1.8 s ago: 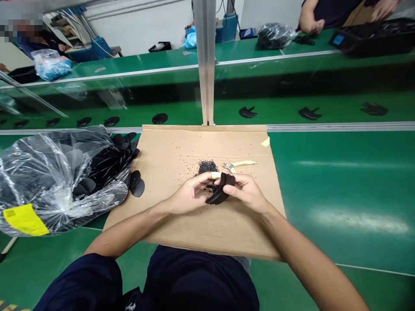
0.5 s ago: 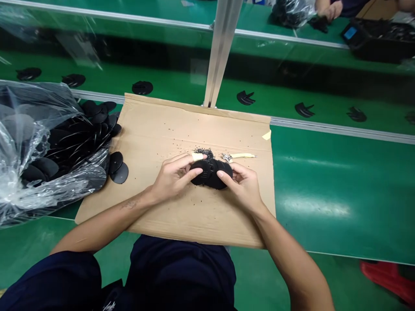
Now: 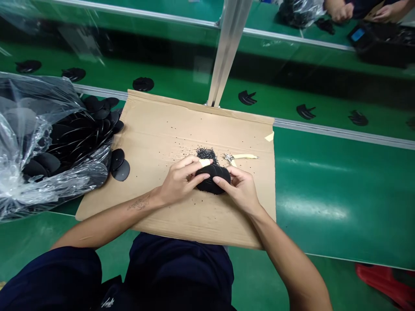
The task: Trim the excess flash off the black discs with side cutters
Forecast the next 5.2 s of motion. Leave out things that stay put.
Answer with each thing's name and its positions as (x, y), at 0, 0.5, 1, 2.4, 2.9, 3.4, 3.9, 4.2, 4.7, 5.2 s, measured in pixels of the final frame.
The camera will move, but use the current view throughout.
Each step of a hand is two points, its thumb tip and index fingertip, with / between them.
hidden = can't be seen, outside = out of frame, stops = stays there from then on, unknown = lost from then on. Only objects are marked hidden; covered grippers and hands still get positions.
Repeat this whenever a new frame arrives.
side cutters with pale yellow handles: (236, 159) (236, 159) (236, 159) (236, 159) (236, 159) (236, 159) (235, 161) (235, 157) (225, 173) (225, 173)
stack of black discs: (213, 179) (214, 177) (213, 178) (208, 182) (209, 184) (205, 173) (195, 160) (196, 162) (198, 168) (197, 170)
left hand: (209, 173)/(215, 159) (211, 173)/(210, 170) (212, 176)/(206, 180) (211, 185)/(217, 174) (211, 185)/(216, 178) (207, 173)/(210, 165) (198, 157)/(195, 145) (200, 159)/(199, 149) (207, 170)/(207, 163) (208, 173)/(209, 167)
right hand: (213, 177)/(217, 177) (214, 176)/(216, 175) (212, 178)/(213, 178) (214, 181)/(210, 183) (213, 183)/(209, 185) (214, 177)/(214, 166) (229, 169)/(238, 151) (232, 163)/(235, 150) (217, 177)/(217, 164) (219, 178)/(216, 164)

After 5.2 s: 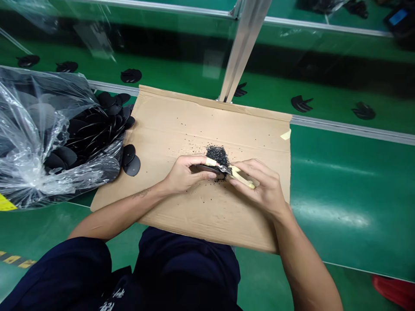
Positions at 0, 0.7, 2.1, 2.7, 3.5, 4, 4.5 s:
side cutters with pale yellow handles: (237, 175) (237, 174) (245, 174) (244, 175) (243, 177) (243, 170) (252, 161)
stack of black discs: (207, 170) (212, 174) (216, 169) (217, 171) (216, 174) (213, 164) (205, 111)
left hand: (220, 174)/(220, 168) (219, 176)/(222, 169) (211, 168)/(218, 164) (212, 171)/(219, 166) (212, 172)/(218, 167) (213, 166)/(213, 158) (186, 95)/(203, 102)
right hand: (231, 179)/(228, 165) (229, 176)/(229, 162) (233, 176)/(234, 159) (234, 176)/(233, 163) (235, 175)/(232, 163) (235, 169)/(237, 155) (242, 160)/(245, 151)

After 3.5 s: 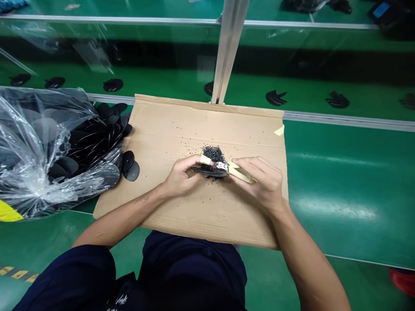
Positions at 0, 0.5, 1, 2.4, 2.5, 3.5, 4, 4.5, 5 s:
side cutters with pale yellow handles: (237, 171) (237, 165) (245, 156) (254, 153) (253, 152) (246, 154) stops
stack of black discs: (209, 170) (207, 161) (199, 109) (159, 85) stops
stack of black discs: (209, 88) (209, 88) (209, 88) (197, 72) (203, 69) (232, 162) (224, 169) (223, 171) (224, 175)
single black oval disc: (128, 162) (128, 162) (128, 162) hidden hidden (156, 157) (217, 169) (216, 168) (218, 174)
left hand: (208, 170)/(213, 164) (209, 164)/(209, 157) (177, 97)/(195, 104) (202, 58)/(200, 52) (207, 71)/(203, 64) (155, 148)/(165, 150) (203, 163)/(215, 164) (204, 166)/(216, 166) (207, 168)/(217, 169)
right hand: (231, 171)/(227, 160) (231, 165)/(231, 151) (238, 156)/(240, 148) (249, 151)/(248, 144) (251, 150)/(244, 140) (228, 161)/(228, 154) (223, 175)/(223, 163) (223, 172)/(222, 166) (224, 172)/(223, 168)

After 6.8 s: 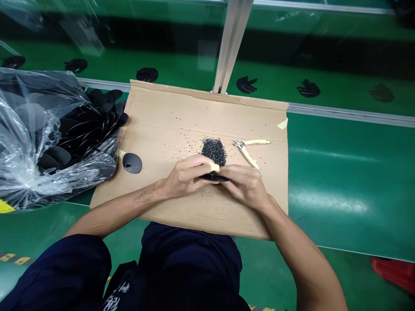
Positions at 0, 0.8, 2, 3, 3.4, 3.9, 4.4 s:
side cutters with pale yellow handles: (248, 148) (248, 148) (248, 148) (243, 144) (233, 162) (232, 164) (231, 165)
stack of black discs: (215, 177) (213, 179) (204, 188) (198, 156) (205, 160) (203, 159) (206, 162)
left hand: (217, 179)/(220, 171) (218, 182)/(219, 173) (218, 180)/(216, 180) (207, 154)/(206, 146) (212, 162)/(209, 153) stops
right hand: (219, 177)/(211, 172) (219, 181)/(210, 177) (219, 183)/(215, 182) (243, 151)/(240, 139) (227, 166)/(225, 152) stops

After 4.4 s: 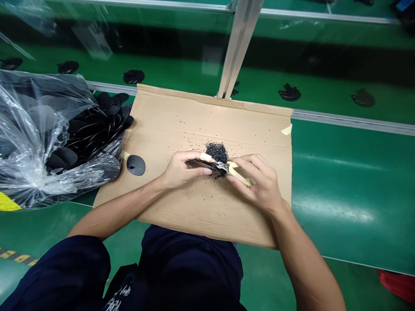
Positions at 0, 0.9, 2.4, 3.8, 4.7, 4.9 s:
side cutters with pale yellow handles: (235, 171) (236, 172) (243, 171) (236, 173) (247, 155) (252, 154)
stack of black discs: (209, 167) (207, 170) (212, 164) (211, 172) (195, 132) (189, 77)
left hand: (216, 171)/(214, 161) (216, 172)/(213, 161) (208, 160)/(214, 159) (208, 167)/(215, 165) (181, 117)/(194, 119) (181, 69)/(187, 72)
right hand: (228, 174)/(226, 159) (228, 173)/(224, 163) (232, 174)/(234, 157) (228, 175)/(228, 163) (240, 157)/(243, 145) (244, 153)/(245, 146)

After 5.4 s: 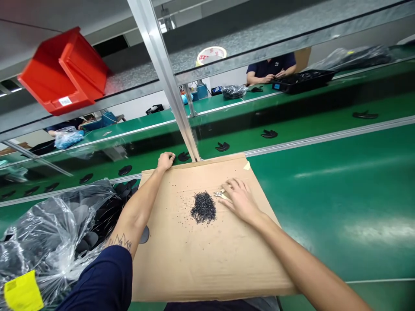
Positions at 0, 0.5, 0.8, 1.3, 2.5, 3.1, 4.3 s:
side cutters with pale yellow handles: (224, 194) (224, 195) (223, 193) (216, 192) stops
stack of black discs: (156, 165) (148, 170) stops
stack of black discs: (184, 157) (181, 160) (176, 151) (200, 216) (202, 213) (197, 212) (200, 214)
single black oval disc: (145, 234) (145, 234) (145, 234) (145, 234) (194, 216) hidden hidden
left hand: (178, 157)/(175, 154) (185, 155)/(181, 152) (175, 148)/(176, 146) (185, 217)/(190, 215) (201, 215)/(205, 208) (197, 212)/(197, 200) (200, 214)/(200, 211)
right hand: (219, 197)/(220, 187) (219, 197)/(220, 189) (217, 193)/(215, 187) (200, 212)/(200, 208) (204, 210)/(205, 209) (198, 212)/(205, 212) (199, 213)/(205, 218)

